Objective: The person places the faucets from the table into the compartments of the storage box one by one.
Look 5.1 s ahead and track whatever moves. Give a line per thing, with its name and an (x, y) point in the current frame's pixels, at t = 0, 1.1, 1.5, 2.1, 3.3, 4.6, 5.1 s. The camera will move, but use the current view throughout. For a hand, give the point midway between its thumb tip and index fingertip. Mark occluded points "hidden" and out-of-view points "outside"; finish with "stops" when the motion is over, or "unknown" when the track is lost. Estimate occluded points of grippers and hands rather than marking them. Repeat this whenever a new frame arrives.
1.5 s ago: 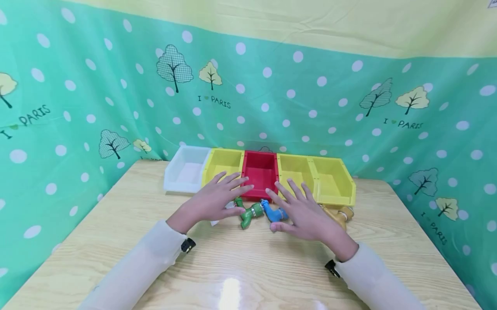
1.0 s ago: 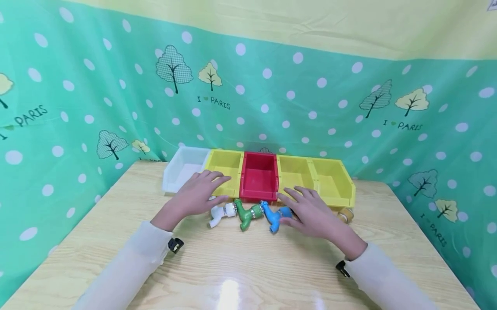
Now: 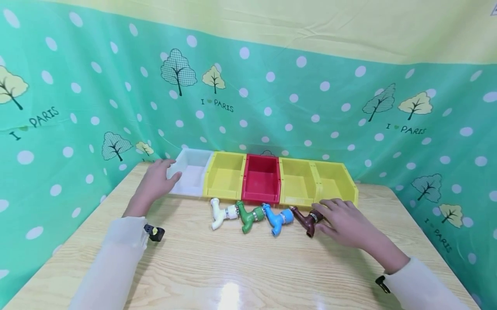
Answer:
orange plastic faucet: (342, 221) (342, 221) (338, 225) (333, 226) (337, 197) (328, 193) (327, 193)
right hand: (313, 218) (337, 235) (338, 241) (335, 243) (339, 212) (328, 201) (327, 200)

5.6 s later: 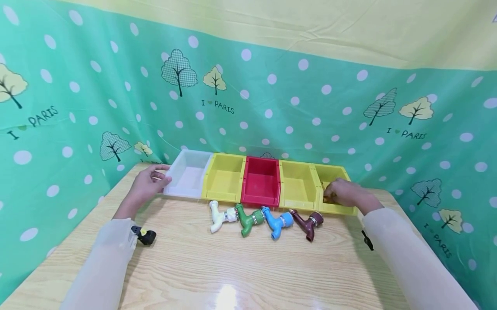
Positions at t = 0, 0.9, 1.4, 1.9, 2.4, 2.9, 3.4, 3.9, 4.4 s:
dark brown plastic faucet: (308, 225) (308, 225) (308, 225) (308, 225) (304, 225) (304, 227) (307, 222) (304, 204) (298, 188)
right hand: (326, 204) (329, 200) (319, 218) (308, 233) (304, 241) (304, 245) (308, 241) (306, 222) (297, 204)

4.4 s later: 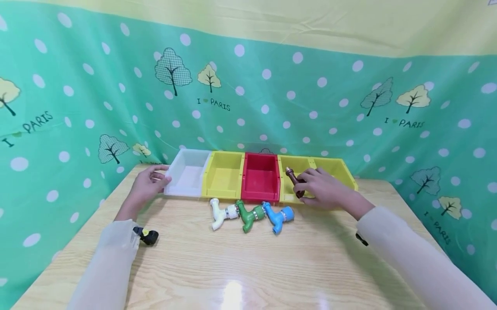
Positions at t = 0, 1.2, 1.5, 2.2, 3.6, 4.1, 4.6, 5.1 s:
right hand: (296, 199) (289, 193) (288, 195) (286, 189) (275, 223) (272, 235) stops

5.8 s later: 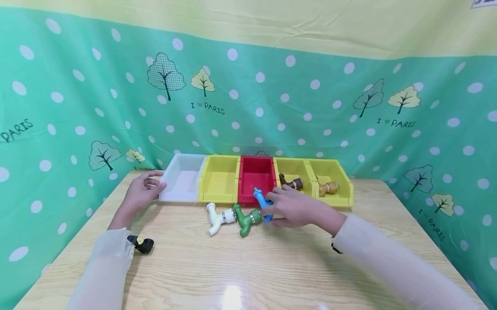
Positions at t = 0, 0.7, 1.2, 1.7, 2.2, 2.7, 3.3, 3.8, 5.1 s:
blue plastic faucet: (264, 205) (255, 185) (252, 181) (251, 180) (251, 182) (251, 183) (252, 184) stops
right hand: (264, 223) (253, 203) (249, 196) (246, 192) (248, 194) (248, 195) (248, 193) (251, 188) (314, 182)

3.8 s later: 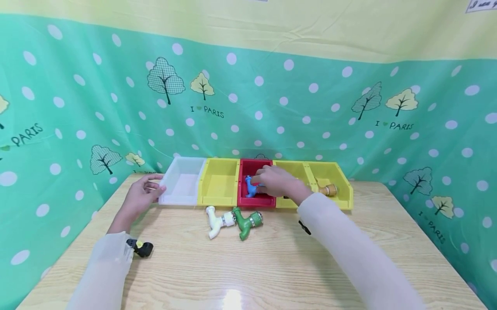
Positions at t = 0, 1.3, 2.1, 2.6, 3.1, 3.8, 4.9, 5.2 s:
left hand: (159, 182) (158, 183) (158, 183) (159, 182) (162, 179) (205, 208) (215, 239) (213, 242)
right hand: (251, 191) (314, 184) (345, 182) (350, 186) stops

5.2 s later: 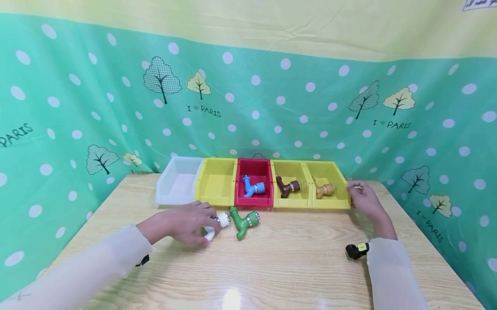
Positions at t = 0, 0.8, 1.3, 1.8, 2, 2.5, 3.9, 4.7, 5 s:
white plastic faucet: (217, 224) (218, 195) (219, 182) stops
left hand: (210, 242) (212, 210) (214, 195) (213, 193) (214, 192) (216, 191) (224, 194) (245, 232) (247, 239)

